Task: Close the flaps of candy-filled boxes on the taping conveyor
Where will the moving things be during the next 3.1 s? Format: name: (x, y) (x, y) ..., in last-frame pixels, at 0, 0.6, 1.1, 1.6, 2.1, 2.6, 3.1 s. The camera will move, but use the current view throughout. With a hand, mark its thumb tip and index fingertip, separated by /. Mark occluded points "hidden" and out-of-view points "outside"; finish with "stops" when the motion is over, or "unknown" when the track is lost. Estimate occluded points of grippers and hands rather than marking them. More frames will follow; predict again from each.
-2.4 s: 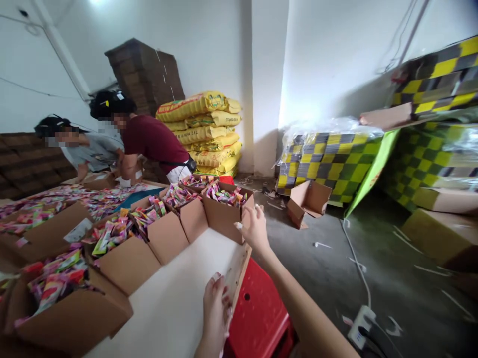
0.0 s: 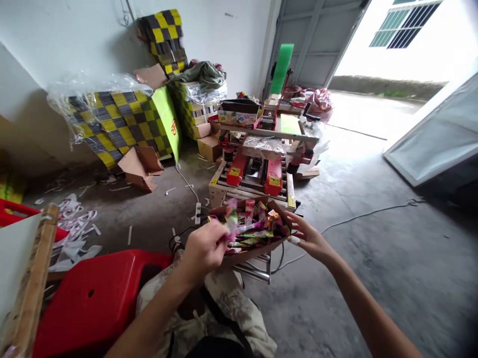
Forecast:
cardboard box of candy: (250, 231) (251, 236) (240, 240) (243, 241) (245, 234) (244, 225) (244, 229)
left hand: (224, 242)/(231, 242) (253, 254)/(260, 225) unknown
right hand: (288, 236)/(285, 213) (273, 243)/(269, 230) (269, 237)/(266, 227) (249, 231)/(250, 215) (252, 232)/(249, 216) (243, 271)/(253, 230) (246, 267)/(244, 253)

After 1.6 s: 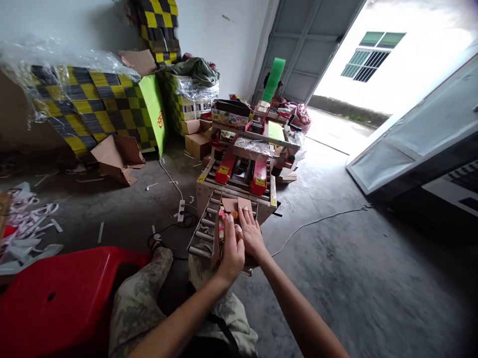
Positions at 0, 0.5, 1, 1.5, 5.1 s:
left hand: (239, 236)/(232, 215) (238, 221)/(238, 209) (240, 220)/(236, 206) (229, 213)/(227, 196) (255, 249)/(256, 243)
right hand: (237, 224)/(238, 209) (239, 225)/(237, 211) (230, 260)/(241, 223) (234, 257)/(232, 244) (234, 246)/(229, 243)

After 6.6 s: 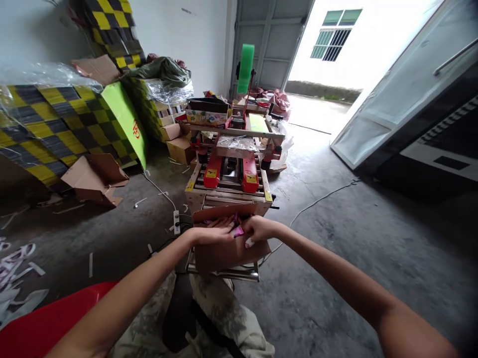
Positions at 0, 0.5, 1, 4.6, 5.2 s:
left hand: (234, 242)/(236, 224) (238, 246)/(221, 230) (219, 225)/(221, 213) (238, 247)/(240, 223) (233, 248)/(227, 231)
right hand: (249, 247)/(251, 241) (233, 236)/(229, 221) (234, 239)/(233, 219) (239, 247)/(236, 240) (255, 258)/(239, 244)

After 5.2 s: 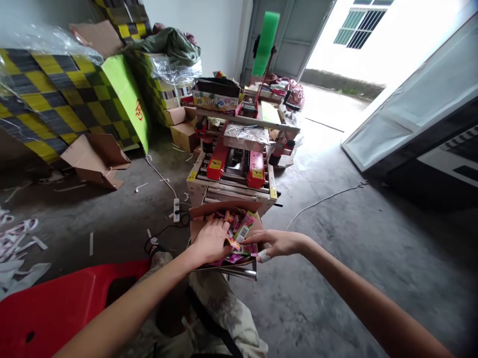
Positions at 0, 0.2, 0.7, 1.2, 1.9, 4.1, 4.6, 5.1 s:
cardboard box of candy: (226, 236) (221, 239) (221, 244) (222, 249) (225, 248) hidden hidden hidden
cardboard box of candy: hidden hidden hidden hidden hidden outside (203, 243) (241, 238)
left hand: (232, 246)/(228, 227) (233, 249)/(225, 232) (227, 249)/(228, 227) (204, 216)/(218, 211) (223, 234)/(226, 214) unknown
right hand: (257, 262)/(240, 243) (256, 253)/(246, 232) (236, 219)/(242, 204) (224, 243)/(210, 233) (233, 224)/(242, 208) (9, 278)/outside (240, 247)/(234, 246) (279, 227)/(276, 226)

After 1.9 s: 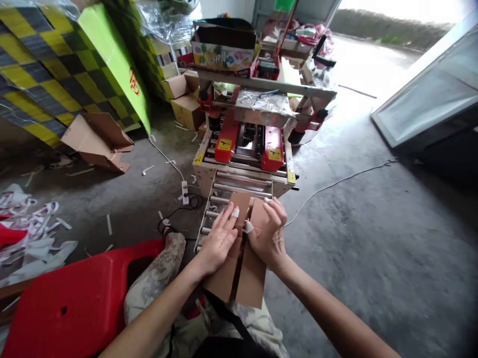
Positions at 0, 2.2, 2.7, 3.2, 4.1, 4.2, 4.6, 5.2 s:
cardboard box of candy: hidden outside (215, 242) (261, 240) (242, 226) (247, 222) (249, 222) (252, 233)
right hand: (249, 220)/(261, 204) (13, 281)/outside (257, 246)/(249, 242) (306, 223)/(298, 219) (291, 246)/(270, 235) (284, 236)/(269, 226) (252, 222)/(248, 203) (252, 226)/(246, 205)

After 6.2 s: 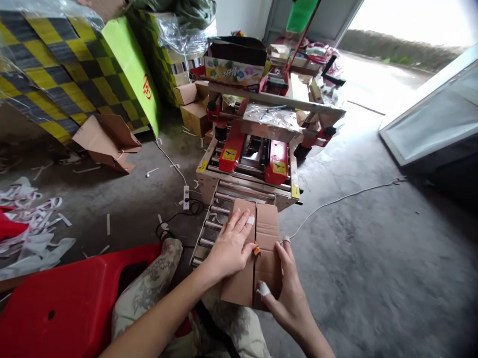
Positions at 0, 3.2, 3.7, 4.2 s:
cardboard box of candy: hidden (264, 240) (255, 246) (257, 248)
left hand: (253, 245)/(254, 218) (204, 261)/(205, 253) unknown

